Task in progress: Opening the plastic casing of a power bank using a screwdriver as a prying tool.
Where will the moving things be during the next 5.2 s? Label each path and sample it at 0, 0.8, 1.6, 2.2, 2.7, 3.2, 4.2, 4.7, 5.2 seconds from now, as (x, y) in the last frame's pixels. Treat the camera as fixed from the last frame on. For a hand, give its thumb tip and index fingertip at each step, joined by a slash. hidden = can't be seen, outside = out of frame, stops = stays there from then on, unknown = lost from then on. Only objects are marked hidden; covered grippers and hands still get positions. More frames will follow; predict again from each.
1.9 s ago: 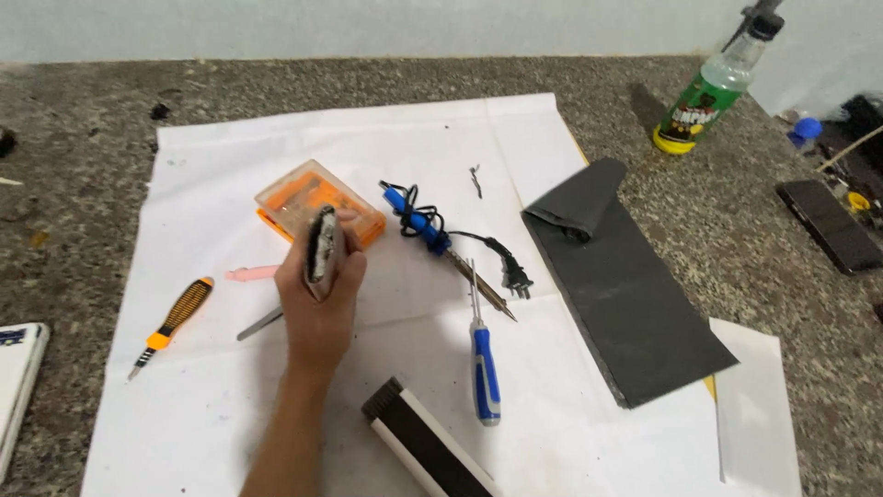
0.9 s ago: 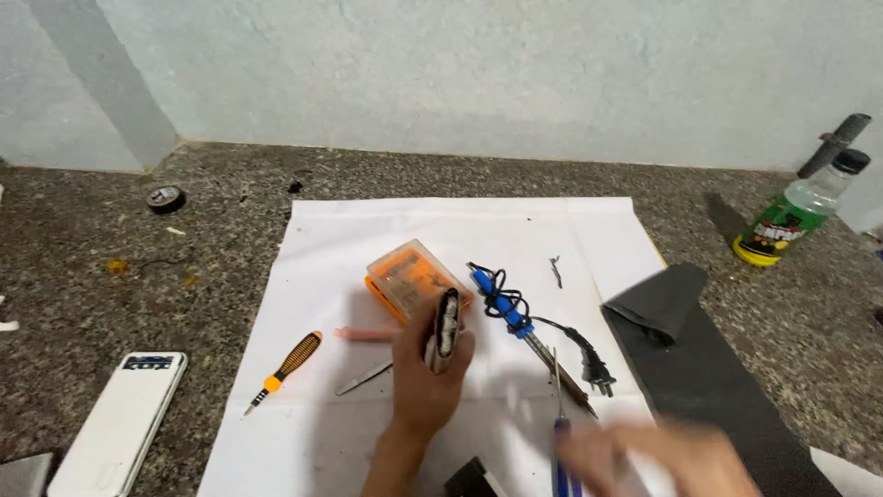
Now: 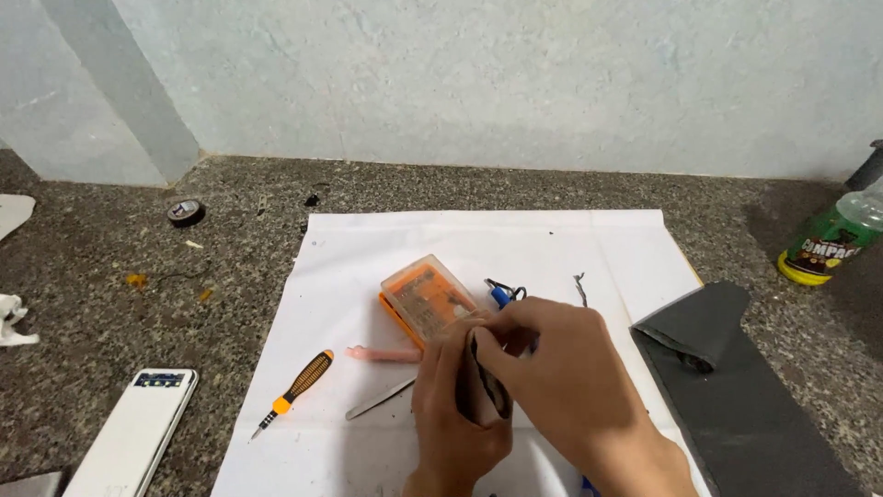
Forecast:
gray open-ended power bank: (484, 376) (486, 373) (504, 383) (478, 368) (474, 364) (494, 376) (515, 384) (530, 390) (530, 387)
left hand: (491, 386)/(479, 324) (495, 383)/(480, 319) (501, 382)/(493, 325) (490, 379)/(471, 322) (494, 373)/(468, 323) (499, 383)/(488, 326) (513, 391)/(503, 333) (529, 395)/(520, 340) (529, 395)/(516, 338)
right hand: (482, 339)/(475, 351) (497, 341)/(467, 330) (510, 344)/(500, 347) (546, 381)/(513, 367) (538, 423)/(501, 389) (509, 351)/(502, 348) (525, 355)/(515, 362) (540, 363)/(549, 373) (538, 361)/(545, 380)

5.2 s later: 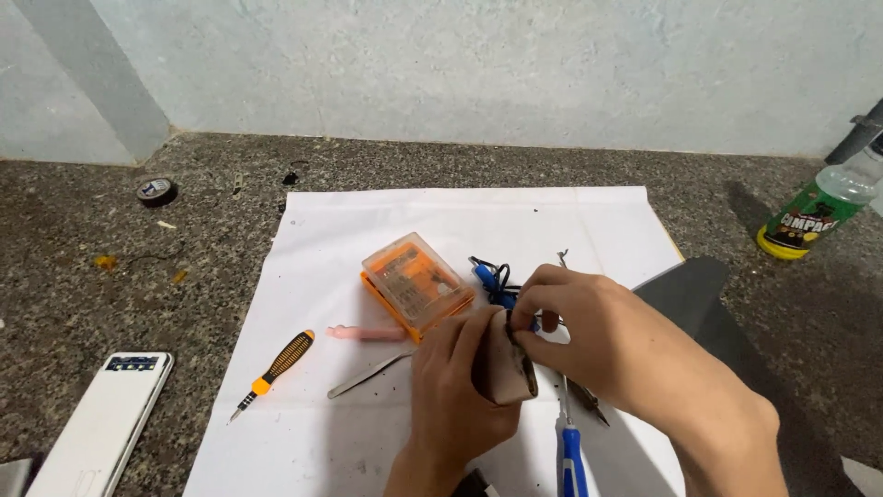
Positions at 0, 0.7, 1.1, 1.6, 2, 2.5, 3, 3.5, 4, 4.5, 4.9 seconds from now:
gray open-ended power bank: (509, 359) (509, 357) (503, 355) (489, 369) (477, 388) (474, 376) (469, 370) (464, 367) (472, 372) (475, 356) (494, 371)
left hand: (509, 366)/(495, 310) (509, 366)/(493, 311) (505, 365)/(489, 307) (489, 393)/(486, 320) (491, 384)/(483, 330) (482, 393)/(469, 319) (477, 384)/(466, 313) (487, 350)/(451, 314) (482, 370)/(459, 318) (500, 378)/(445, 307) (535, 372)/(477, 355)
right hand: (517, 332)/(524, 351) (517, 332)/(523, 345) (520, 336)/(520, 350) (513, 305)/(510, 307) (507, 311)/(506, 333) (464, 307)/(466, 329) (472, 307)/(463, 325) (457, 316)/(456, 336) (466, 323)/(463, 335) (481, 301)/(480, 326) (486, 322)/(490, 344)

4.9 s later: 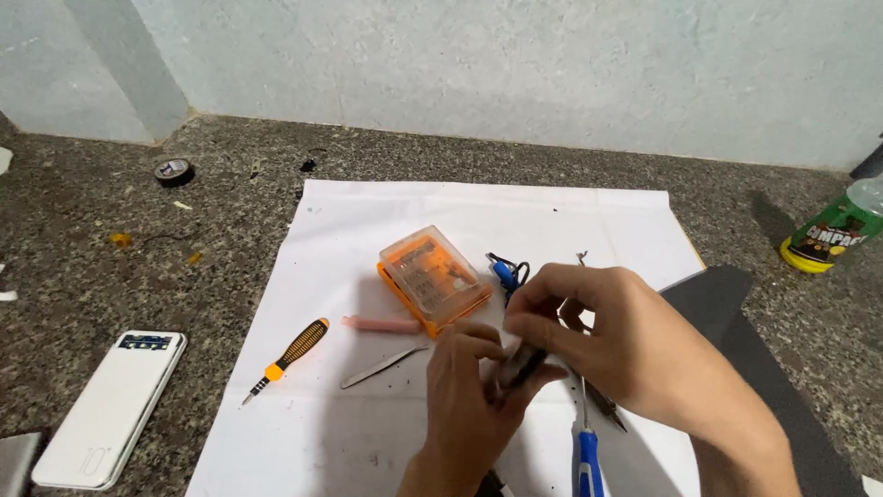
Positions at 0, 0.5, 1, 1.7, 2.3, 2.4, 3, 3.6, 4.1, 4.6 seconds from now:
gray open-ended power bank: (517, 369) (507, 380) (497, 358) (497, 356) (494, 355) (493, 355) (494, 355) (502, 358) stops
left hand: (558, 372)/(499, 352) (543, 362)/(528, 325) (520, 350)/(511, 316) (522, 349)/(511, 316) (518, 341)/(509, 315) (518, 341)/(508, 314) (519, 340)/(512, 316) (530, 347)/(518, 316) stops
right hand: (512, 318)/(516, 341) (510, 369)/(521, 391) (489, 381)/(499, 400) (490, 382)/(504, 401) (484, 380)/(492, 399) (484, 379)/(492, 400) (485, 379)/(494, 396) (493, 385)/(500, 403) (493, 386)/(504, 403) (493, 388)/(497, 401)

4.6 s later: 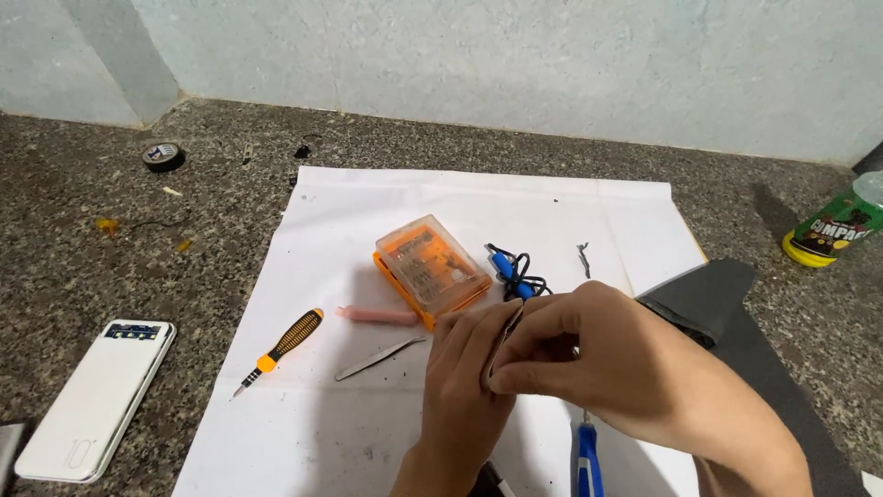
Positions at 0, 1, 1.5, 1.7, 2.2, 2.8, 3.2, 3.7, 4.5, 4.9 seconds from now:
right hand: (493, 381)/(497, 394) (499, 368)/(503, 399) (496, 379)/(510, 406) (500, 381)/(515, 408) (495, 380)/(513, 406) (493, 374)/(507, 399) (490, 376)/(505, 400) (494, 381)/(498, 395) (496, 380)/(495, 394) (493, 382)/(488, 390)

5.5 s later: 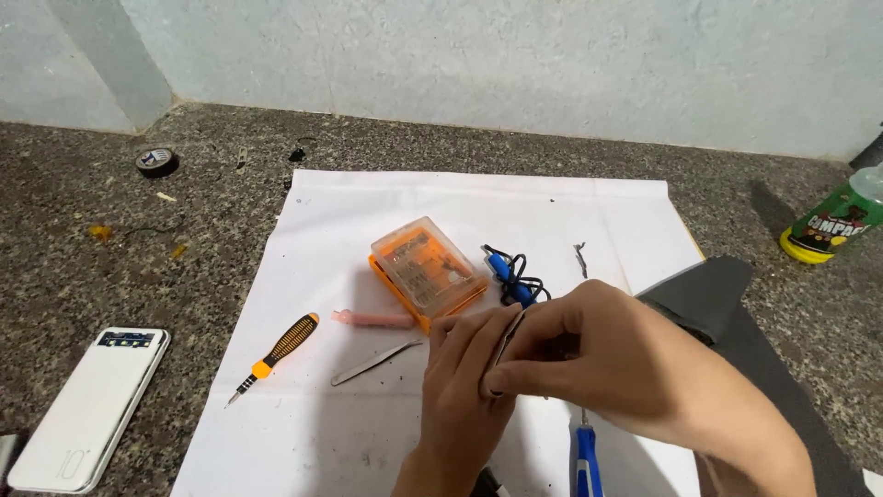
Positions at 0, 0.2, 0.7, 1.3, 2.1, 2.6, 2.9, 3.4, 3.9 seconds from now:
gray open-ended power bank: (502, 352) (501, 352) (500, 351) (498, 347) (480, 380) (472, 382) (481, 381) (496, 379) (497, 376)
left hand: (527, 346)/(513, 313) (531, 344)/(513, 312) (528, 340)/(511, 310) (524, 339)/(506, 305) (513, 368)/(451, 322) (451, 358)/(438, 331) (459, 352)/(453, 326) (524, 373)/(498, 323) (519, 370)/(504, 320)
right hand: (488, 380)/(504, 403) (485, 383)/(496, 402) (490, 385)/(499, 406) (486, 378)/(505, 401) (519, 430)/(522, 434) (528, 423)/(529, 431) (528, 423)/(529, 428) (528, 435)/(522, 446) (531, 432)/(525, 443)

